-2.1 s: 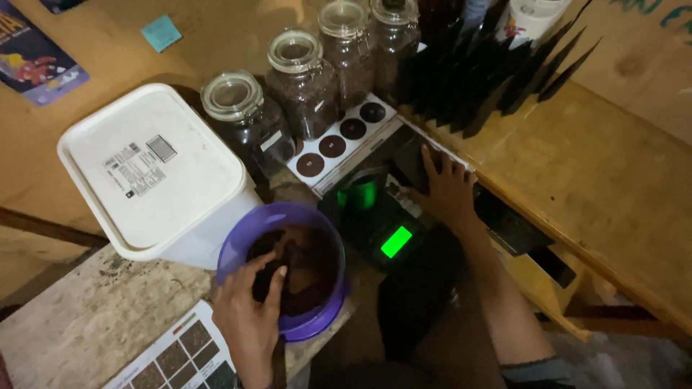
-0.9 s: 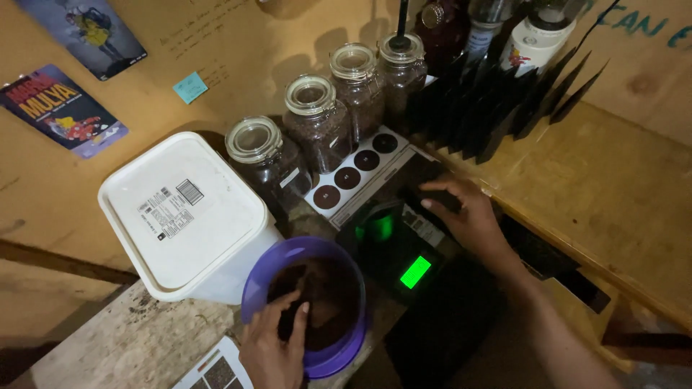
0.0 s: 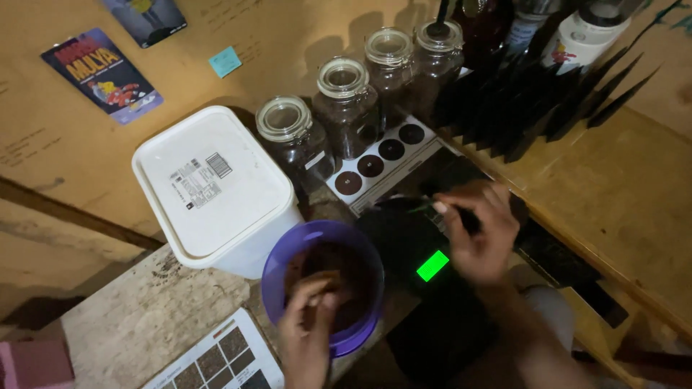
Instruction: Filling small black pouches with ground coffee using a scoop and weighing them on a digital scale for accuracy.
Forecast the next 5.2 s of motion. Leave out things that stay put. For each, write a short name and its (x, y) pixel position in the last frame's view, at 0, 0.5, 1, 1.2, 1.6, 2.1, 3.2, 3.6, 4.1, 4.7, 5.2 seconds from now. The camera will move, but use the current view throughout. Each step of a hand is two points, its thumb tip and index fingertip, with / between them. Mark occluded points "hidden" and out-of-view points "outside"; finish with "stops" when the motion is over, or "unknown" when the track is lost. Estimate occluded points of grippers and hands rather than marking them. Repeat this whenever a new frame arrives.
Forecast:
small black pouch: (405, 224) (318, 276) (244, 295) (229, 298) (228, 300) (229, 301) (237, 294) (234, 298) (235, 298) (249, 288) (276, 280)
metal scoop spoon: hidden hidden (319, 270) (325, 276) (319, 272) (311, 267) (332, 270) (338, 271) (338, 271) (331, 275) (314, 274)
left hand: (324, 294)/(336, 283) (251, 298)/(333, 245) (259, 327)/(265, 285) (236, 321)/(238, 279) (236, 318)/(233, 282) (231, 318)/(233, 282) (254, 300)/(242, 287) (250, 306)/(235, 285) (251, 306)/(233, 285) (267, 297)/(255, 287) (286, 297)/(286, 283)
right hand: (440, 205)/(438, 205) (368, 267)/(359, 272) (331, 267)/(328, 262) (350, 273)/(353, 270) (352, 269)/(356, 270) (328, 260)/(339, 266) (357, 273)/(352, 263) (354, 271)/(357, 261) (356, 270)/(358, 261) (353, 276)/(351, 269) (321, 277)/(323, 275)

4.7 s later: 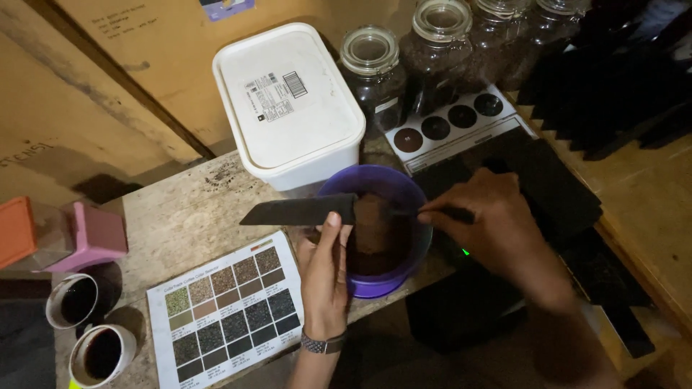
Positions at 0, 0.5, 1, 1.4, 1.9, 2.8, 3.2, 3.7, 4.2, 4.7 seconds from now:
small black pouch: (301, 211) (328, 211) (300, 215) (352, 209) (394, 211) (379, 213) (412, 190) (484, 165) (472, 180) (471, 178)
metal scoop spoon: (400, 213) (383, 207) (397, 204) hidden hidden hidden hidden hidden hidden (414, 230)
left hand: (334, 216)/(320, 206) (352, 221)/(350, 209) (309, 219)/(311, 199) (348, 220)/(358, 235) (349, 221)/(383, 214) (386, 241)/(328, 200) (367, 233)/(325, 194) (379, 238)/(355, 198) (394, 241)/(375, 203) (415, 245)/(402, 215)
right hand: (422, 219)/(422, 212) (389, 212)/(391, 211) (439, 209)/(439, 200) (418, 231)/(417, 215) (428, 193)/(428, 189) (407, 193)/(408, 188) (466, 169)/(470, 162) (542, 152)/(542, 150) (515, 164)/(514, 161) (535, 176)/(560, 150)

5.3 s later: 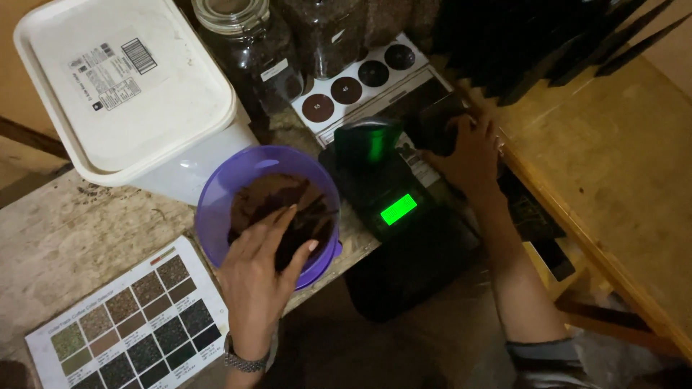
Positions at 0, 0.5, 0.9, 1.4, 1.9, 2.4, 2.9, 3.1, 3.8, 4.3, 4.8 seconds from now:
small black pouch: (369, 146) (369, 146) (369, 146) (369, 146) (369, 146) (369, 146) (369, 146) (371, 147) (398, 160) (415, 178) (439, 181)
left hand: (313, 241)/(292, 207) (314, 246)/(291, 210) (310, 247)/(290, 212) (305, 244)/(291, 219) (300, 243)/(294, 226) (295, 246)/(287, 230) (337, 151)/(326, 128) (341, 141)/(338, 134) (377, 157)/(380, 156) (410, 186)/(408, 170) (454, 170)/(419, 197)
right hand: (422, 153)/(451, 127) (418, 154)/(450, 128) (420, 155)/(450, 131) (421, 155)/(448, 132) (418, 157)/(451, 133) (418, 156)/(450, 133) (420, 160)/(452, 136) (423, 160)/(454, 136) (427, 167)/(441, 139) (446, 169)/(456, 165) (442, 171)/(460, 178)

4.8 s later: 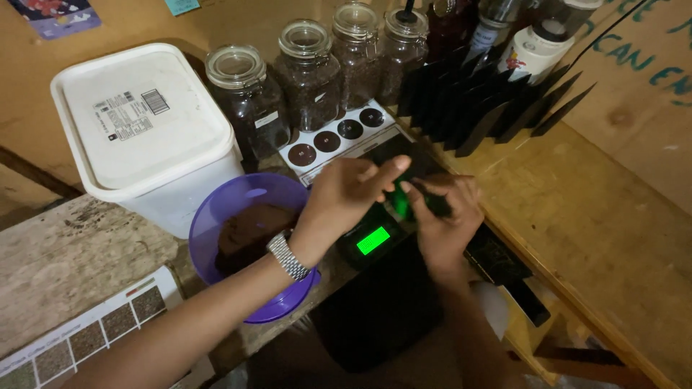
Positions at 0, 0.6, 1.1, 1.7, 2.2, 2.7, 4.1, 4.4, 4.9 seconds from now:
small black pouch: (404, 200) (416, 198) (432, 202) (463, 212) (488, 211) (543, 167) (535, 152) (558, 119) (552, 113)
left hand: (407, 168)/(384, 198) (404, 192)/(395, 198) (423, 196)/(418, 181) (464, 196)/(454, 189) (508, 192)/(495, 181) (567, 147)/(559, 141) (545, 154)/(543, 150) (547, 148)/(543, 137) (539, 124)/(538, 119)
right hand: (403, 182)/(417, 186) (428, 190)/(435, 168) (454, 188)/(461, 188) (479, 192)/(489, 190) (533, 197)/(543, 194) (549, 198)/(572, 186) (527, 173)/(559, 154) (524, 160)/(554, 143) (521, 149)/(545, 131)

